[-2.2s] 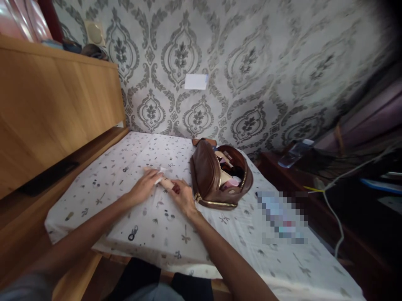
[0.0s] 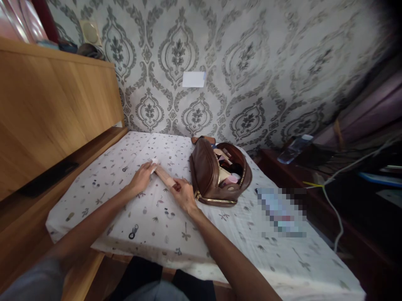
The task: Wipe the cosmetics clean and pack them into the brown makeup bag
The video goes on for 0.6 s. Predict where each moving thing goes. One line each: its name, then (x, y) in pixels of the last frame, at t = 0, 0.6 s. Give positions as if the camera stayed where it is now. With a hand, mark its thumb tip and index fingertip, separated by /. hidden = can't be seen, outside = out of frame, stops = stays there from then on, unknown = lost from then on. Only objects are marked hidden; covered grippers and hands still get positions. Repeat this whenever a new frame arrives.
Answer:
white tissue wipe: (153, 166) (171, 174)
left hand: (145, 175)/(156, 164) (164, 188)/(173, 177)
right hand: (171, 187)/(170, 181) (173, 179)/(171, 185)

